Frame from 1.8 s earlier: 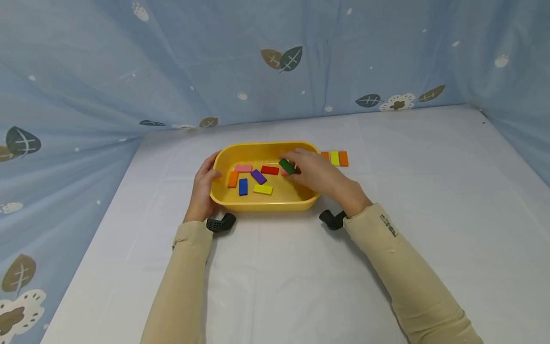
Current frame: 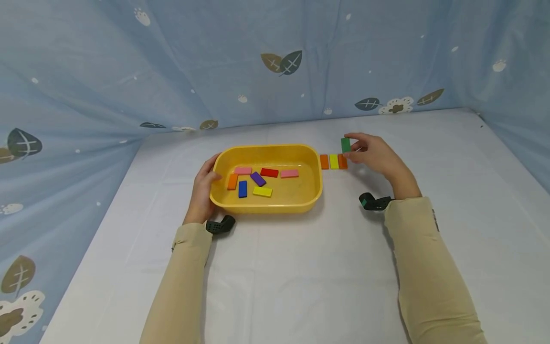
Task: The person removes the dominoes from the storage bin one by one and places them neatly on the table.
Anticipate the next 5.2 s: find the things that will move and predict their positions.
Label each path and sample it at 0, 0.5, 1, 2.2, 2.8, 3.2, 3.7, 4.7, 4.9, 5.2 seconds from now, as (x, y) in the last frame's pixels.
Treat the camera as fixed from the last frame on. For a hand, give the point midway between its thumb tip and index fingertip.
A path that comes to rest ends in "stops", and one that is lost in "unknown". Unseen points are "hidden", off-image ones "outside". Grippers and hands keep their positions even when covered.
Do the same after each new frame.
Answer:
green domino: (345, 145) (355, 153) (354, 158) stops
right hand: (344, 143) (354, 154) (355, 158) (352, 161) (355, 151) (348, 140) (326, 141) (284, 168) (280, 173) (280, 179)

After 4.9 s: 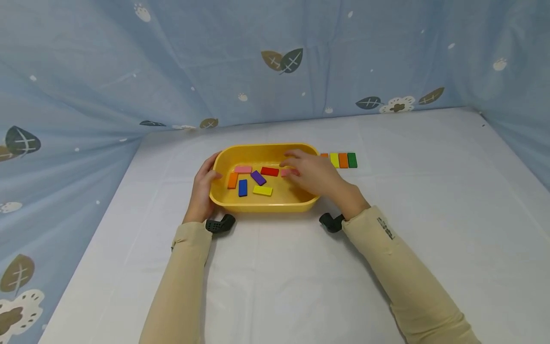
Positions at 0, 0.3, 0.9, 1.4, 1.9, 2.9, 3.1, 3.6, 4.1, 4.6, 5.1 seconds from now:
pink domino: (290, 172) (289, 173) (286, 174) (290, 185) (291, 188) (289, 181) (288, 179) (287, 177) (287, 177) (287, 174) (289, 160)
right hand: (280, 172) (280, 178) (283, 185) (287, 190) (287, 189) (282, 181) (281, 179) (280, 176) (280, 177) (281, 175) (283, 160)

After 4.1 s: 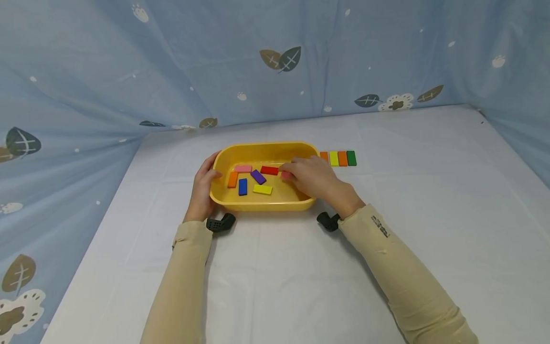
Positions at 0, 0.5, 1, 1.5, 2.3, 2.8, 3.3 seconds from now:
pink domino: (286, 176) (286, 172) (288, 158) (289, 154) (300, 145) (319, 133) (341, 130)
right hand: (279, 176) (280, 174) (282, 159) (285, 154) (296, 144) (315, 131) (337, 126)

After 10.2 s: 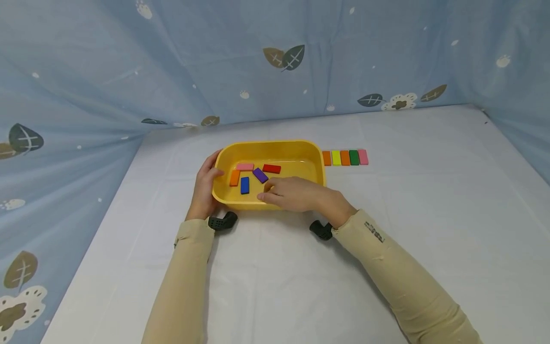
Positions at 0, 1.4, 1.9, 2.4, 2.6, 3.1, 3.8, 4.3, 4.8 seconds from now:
yellow domino: hidden (269, 194) (276, 176) (310, 141) (328, 131) (363, 131) (374, 147) (374, 154) (373, 155)
right hand: (259, 198) (263, 198) (272, 175) (308, 139) (325, 127) (362, 122) (375, 139) (375, 147) (375, 148)

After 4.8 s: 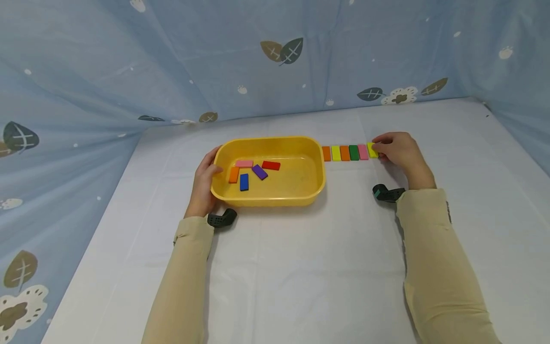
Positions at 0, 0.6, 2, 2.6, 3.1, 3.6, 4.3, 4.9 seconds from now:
right hand: (375, 143) (375, 144) (368, 127) (327, 123) (281, 174) (262, 193) (226, 204) (233, 190)

